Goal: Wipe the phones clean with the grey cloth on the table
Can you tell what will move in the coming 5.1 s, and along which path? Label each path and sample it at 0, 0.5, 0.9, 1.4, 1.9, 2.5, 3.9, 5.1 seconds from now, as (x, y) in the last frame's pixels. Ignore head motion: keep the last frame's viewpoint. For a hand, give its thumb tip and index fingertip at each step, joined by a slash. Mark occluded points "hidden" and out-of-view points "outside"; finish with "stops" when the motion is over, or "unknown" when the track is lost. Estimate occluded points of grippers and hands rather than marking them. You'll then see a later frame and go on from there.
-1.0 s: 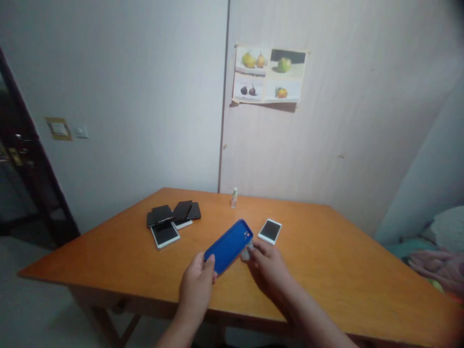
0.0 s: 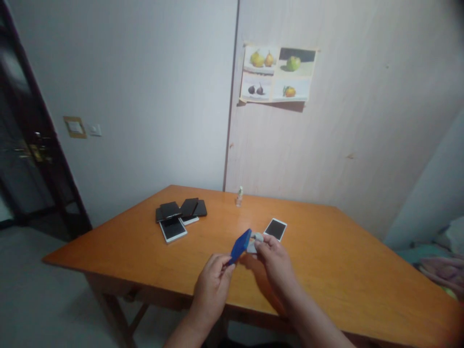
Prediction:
grey cloth: (254, 243) (242, 240) (254, 257) (258, 265) stops
white phone: (275, 230) (275, 230) (275, 230) (275, 230) (275, 230) (278, 227) (240, 243) (241, 242)
left hand: (232, 267)/(236, 262) (233, 270)/(238, 267) (230, 264)/(233, 260) (231, 262)/(233, 254) (267, 243)/(261, 230) (280, 237)/(272, 228) (242, 247)/(229, 242) (246, 248)/(233, 240)
right hand: (255, 243)/(254, 243) (245, 245)/(242, 245) (255, 258)/(255, 258) (284, 229)/(282, 233) (294, 223)/(290, 232) (292, 222)/(287, 230) (290, 225)/(287, 234) (289, 225)/(287, 235)

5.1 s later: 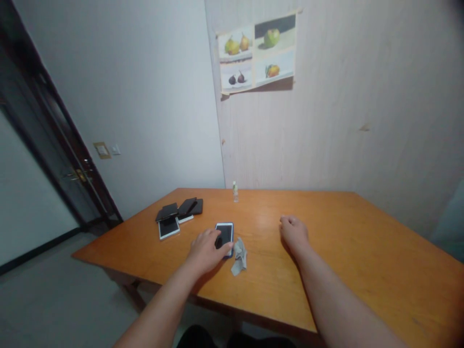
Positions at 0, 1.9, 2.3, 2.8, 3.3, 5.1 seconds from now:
blue phone case: (225, 246) (225, 246) (225, 246) (223, 245) (217, 237) (229, 218)
white phone: (224, 238) (224, 241) (226, 243) (226, 243) (222, 236) (233, 216)
left hand: (230, 244)/(221, 236) (221, 229)/(219, 227) (219, 226)/(219, 226) (221, 223)/(217, 230) (221, 215)/(219, 213) (230, 222)/(230, 220)
right hand: (283, 217)/(282, 228) (266, 227)/(269, 237) (244, 231)/(246, 236) (226, 245)/(234, 235) (230, 220)/(229, 218) (235, 219)/(239, 225)

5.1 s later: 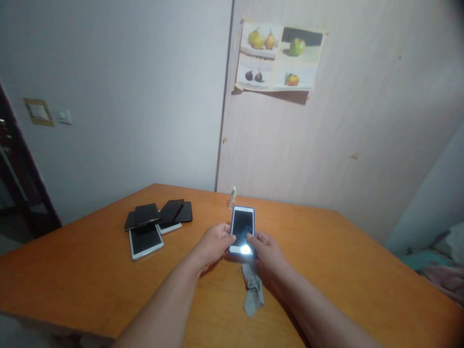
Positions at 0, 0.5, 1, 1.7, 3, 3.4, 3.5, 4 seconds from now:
blue phone case: (241, 235) (241, 236) (241, 235) (244, 240) (239, 233) (257, 223) (261, 221) (317, 223)
white phone: (242, 231) (240, 234) (241, 231) (244, 236) (239, 231) (256, 221) (260, 219) (317, 221)
left hand: (239, 239)/(237, 234) (240, 230)/(236, 232) (242, 231)/(239, 227) (245, 238)/(244, 232) (239, 228)/(235, 227) (235, 225)/(232, 227) (234, 228)/(230, 230) (235, 234)/(230, 238)
right hand: (246, 234)/(246, 241) (247, 235)/(245, 241) (247, 234)/(242, 240) (251, 229)/(253, 240) (231, 250)/(245, 222) unknown

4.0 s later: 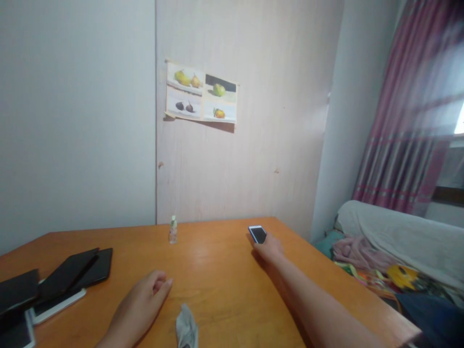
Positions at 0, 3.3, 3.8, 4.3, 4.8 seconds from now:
blue phone case: (259, 237) (269, 239) stops
white phone: (259, 235) (269, 237) stops
translucent brown phone case: hidden (62, 287) (66, 281) (68, 277) (60, 271)
left hand: (171, 281)/(167, 287) (36, 290)/(35, 292) (64, 304)/(71, 296) (59, 294)/(71, 291) (39, 288)/(52, 283)
right hand: (256, 245)/(265, 239) (222, 274)/(230, 278) (222, 273)/(229, 280) (222, 269)/(229, 277) (222, 267)/(229, 280)

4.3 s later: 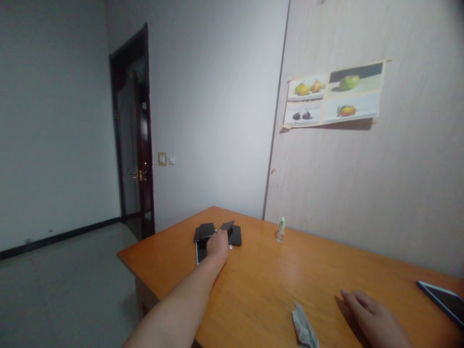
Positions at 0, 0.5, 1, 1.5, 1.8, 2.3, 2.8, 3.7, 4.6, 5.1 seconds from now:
black phone: (225, 228) (224, 224) (235, 221) (319, 263) (326, 272) (315, 262) (322, 272) (324, 281) (321, 280) (325, 285)
translucent brown phone case: (225, 230) (224, 225) (235, 222) (318, 266) (326, 274) (314, 264) (321, 274) (324, 279) (321, 278) (326, 282)
left hand: (224, 237)/(226, 238) (219, 230)/(222, 230) (227, 226)/(230, 224) (297, 256)/(302, 255) (311, 278)/(319, 276) (296, 264)/(287, 243) (308, 268)/(305, 263) (318, 260)/(322, 262) (313, 257)/(321, 273) (319, 262)/(320, 277)
right hand: (341, 294)/(352, 310) (340, 292)/(350, 313) (340, 291)/(351, 311) (361, 278)/(346, 288) (353, 284)/(353, 289) (351, 283)/(346, 272) (362, 273)/(356, 269) (348, 278)/(337, 269) (344, 283)/(333, 285) (346, 282)/(341, 295)

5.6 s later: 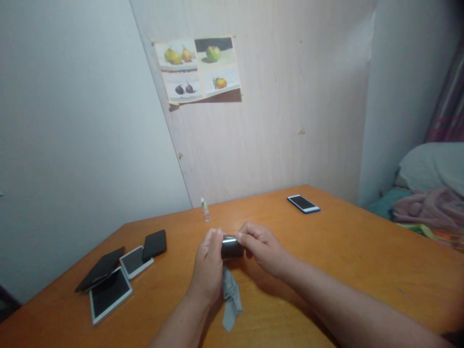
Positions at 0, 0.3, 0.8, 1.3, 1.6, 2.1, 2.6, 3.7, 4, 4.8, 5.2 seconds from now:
black phone: (231, 247) (232, 248) (227, 246) (229, 246) (231, 247) (228, 248) (224, 249) (244, 236) (246, 241) stops
translucent brown phone case: (231, 242) (231, 241) (228, 239) (228, 237) (229, 237) (230, 236) (225, 234) (215, 234) (195, 240) (191, 248) (186, 252)
left hand: (220, 230)/(229, 241) (221, 230)/(230, 242) (217, 227)/(225, 238) (217, 228)/(226, 237) (231, 234)/(228, 238) (226, 232)/(227, 239) (218, 226)/(227, 229) (214, 238)/(214, 237) (196, 235)/(197, 239) (196, 240)/(192, 238) (220, 238)/(214, 229)
right hand: (239, 236)/(243, 247) (239, 235)/(244, 247) (236, 237)/(233, 243) (240, 238)/(236, 243) (239, 240)/(233, 244) (236, 245)/(232, 238) (236, 251)/(230, 246) (259, 216)/(258, 227) (258, 219)/(259, 231) stops

